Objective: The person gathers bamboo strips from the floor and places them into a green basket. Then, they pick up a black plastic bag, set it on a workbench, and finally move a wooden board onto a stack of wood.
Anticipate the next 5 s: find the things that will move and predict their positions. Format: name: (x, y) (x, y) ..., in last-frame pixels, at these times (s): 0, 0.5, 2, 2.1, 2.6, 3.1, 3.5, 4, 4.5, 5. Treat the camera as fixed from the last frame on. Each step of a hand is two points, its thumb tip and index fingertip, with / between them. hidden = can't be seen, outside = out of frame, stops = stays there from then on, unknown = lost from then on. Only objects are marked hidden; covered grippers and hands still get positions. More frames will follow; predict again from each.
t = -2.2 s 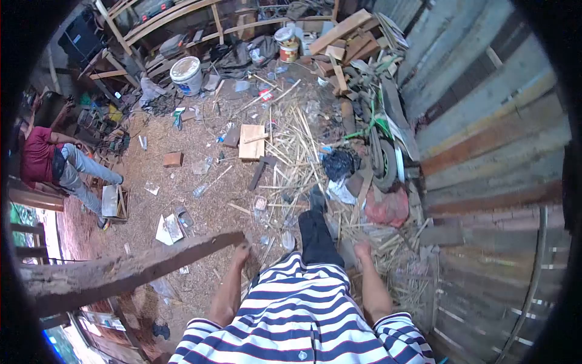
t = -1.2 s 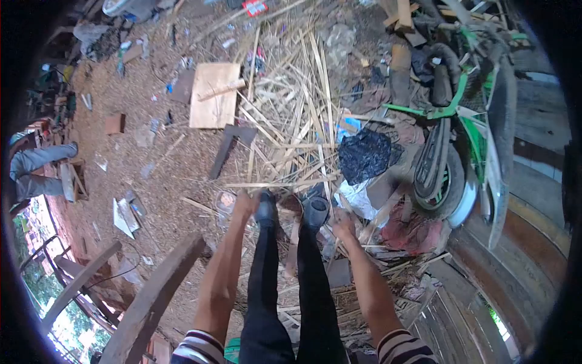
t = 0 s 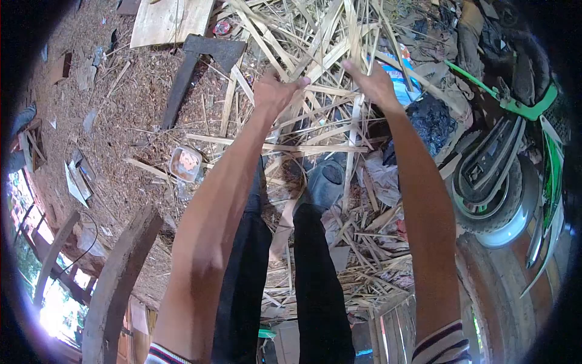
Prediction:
bundle of bamboo strips: (320, 47) (327, 17) hidden hidden hidden outside outside outside outside (241, 346)
left hand: (308, 81)/(282, 78) (313, 36)/(287, 45) unknown
right hand: (348, 63)/(364, 62) (356, 13)/(388, 26) unknown

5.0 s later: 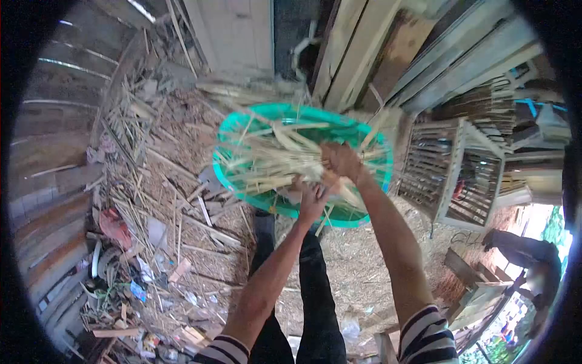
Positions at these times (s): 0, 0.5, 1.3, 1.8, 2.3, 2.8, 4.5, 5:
left hand: (328, 189)/(321, 182) (313, 186)/(317, 158) (303, 165)/(309, 149) (302, 176)/(306, 159) (254, 314)/(254, 310) outside/(260, 363) outside (185, 360)/(189, 357)
right hand: (326, 163)/(321, 145) (328, 169)/(329, 144) (317, 171)/(323, 145) (319, 181)/(323, 156) (349, 267)/(349, 244) (277, 311)/(277, 304) (128, 332)/(136, 329) (133, 330)/(134, 328)

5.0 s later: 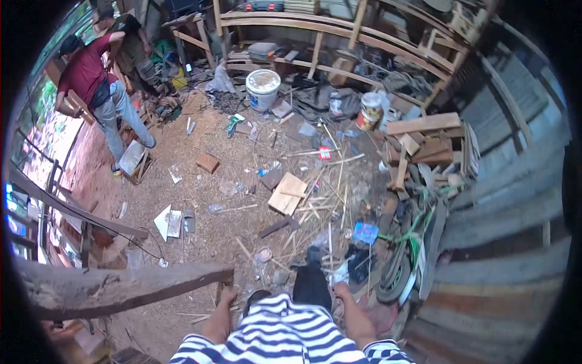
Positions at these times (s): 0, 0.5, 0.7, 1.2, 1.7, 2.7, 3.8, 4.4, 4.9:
dark flat L-shaped piece: (277, 226) (277, 226) (277, 226) (287, 229) (340, 219) outside outside outside hidden
left hand: (241, 289)/(238, 293) (275, 243)/(273, 246) (273, 233)/(270, 228) (276, 234)/(275, 226) (322, 222)/(328, 210) (308, 346)/(319, 353) outside outside unknown
right hand: (333, 288)/(332, 287) (322, 239)/(323, 237) (301, 231)/(303, 225) (298, 229)/(302, 221) (353, 230)/(358, 214) outside outside outside unknown

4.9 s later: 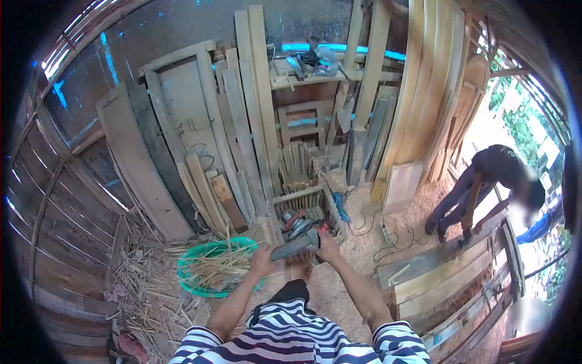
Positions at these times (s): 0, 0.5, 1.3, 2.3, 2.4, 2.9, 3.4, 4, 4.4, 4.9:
dark flat L-shaped piece: (296, 246) (330, 159) (310, 61) (299, 59) (299, 60) (296, 62) (289, 62) (282, 64) hidden hidden
left hand: (275, 262)/(276, 247) (325, 179)/(317, 168) (319, 75)/(311, 80) (300, 69)/(294, 66) (300, 71)/(295, 67) (304, 72)/(295, 71) (295, 74)/(288, 72) (292, 79)/(283, 76) (318, 169)/(315, 173) (356, 320)/(357, 320)
right hand: (314, 248)/(320, 231) (345, 151)/(341, 138) (325, 91)/(321, 86) (305, 76)/(305, 66) (304, 77)/(305, 66) (303, 78)/(301, 68) (298, 79)/(296, 70) (297, 78)/(295, 69) (336, 145)/(332, 136) (329, 224)/(320, 220)

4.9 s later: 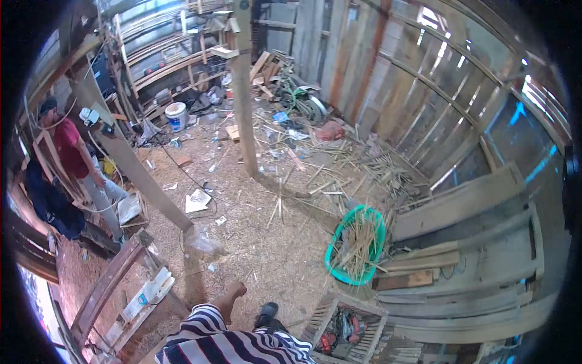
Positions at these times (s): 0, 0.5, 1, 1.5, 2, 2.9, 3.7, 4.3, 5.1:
left hand: (244, 293)/(242, 294) (256, 280)/(254, 280) (245, 281)/(246, 283) (278, 223)/(277, 225) (265, 197)/(262, 199) (270, 148)/(271, 151) (243, 103)/(243, 106) (247, 121)/(249, 124) (231, 138)/(234, 139)
right hand: (346, 339)/(354, 335) (328, 285)/(329, 283) (336, 286)/(337, 287) (355, 212)/(352, 214) (340, 208)/(342, 213) (321, 130)/(321, 133) (289, 101)/(290, 103) (245, 97)/(245, 99) (231, 126)/(231, 126)

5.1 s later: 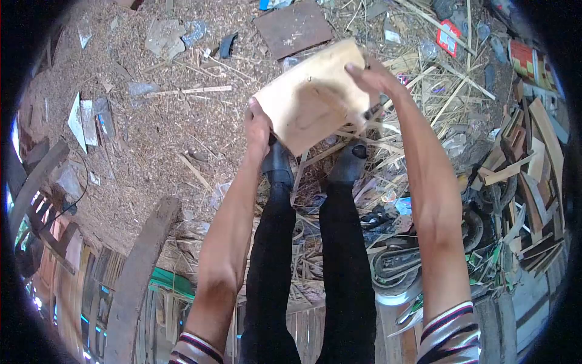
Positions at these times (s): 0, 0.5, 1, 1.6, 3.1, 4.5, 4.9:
pale rectangular wooden board: (314, 96) (312, 97) (313, 96) (308, 97) hidden hidden (552, 259)
short wooden slat: (335, 102) (323, 104) (367, 78) (353, 82) hidden hidden (540, 280)
left hand: (253, 99)/(269, 104) (251, 93)/(266, 106) (253, 90)/(272, 99) (273, 119)/(269, 116) unknown
right hand: (351, 63)/(369, 52) (332, 120)/(339, 102) (357, 95)/(367, 91) (354, 92)/(366, 81) unknown

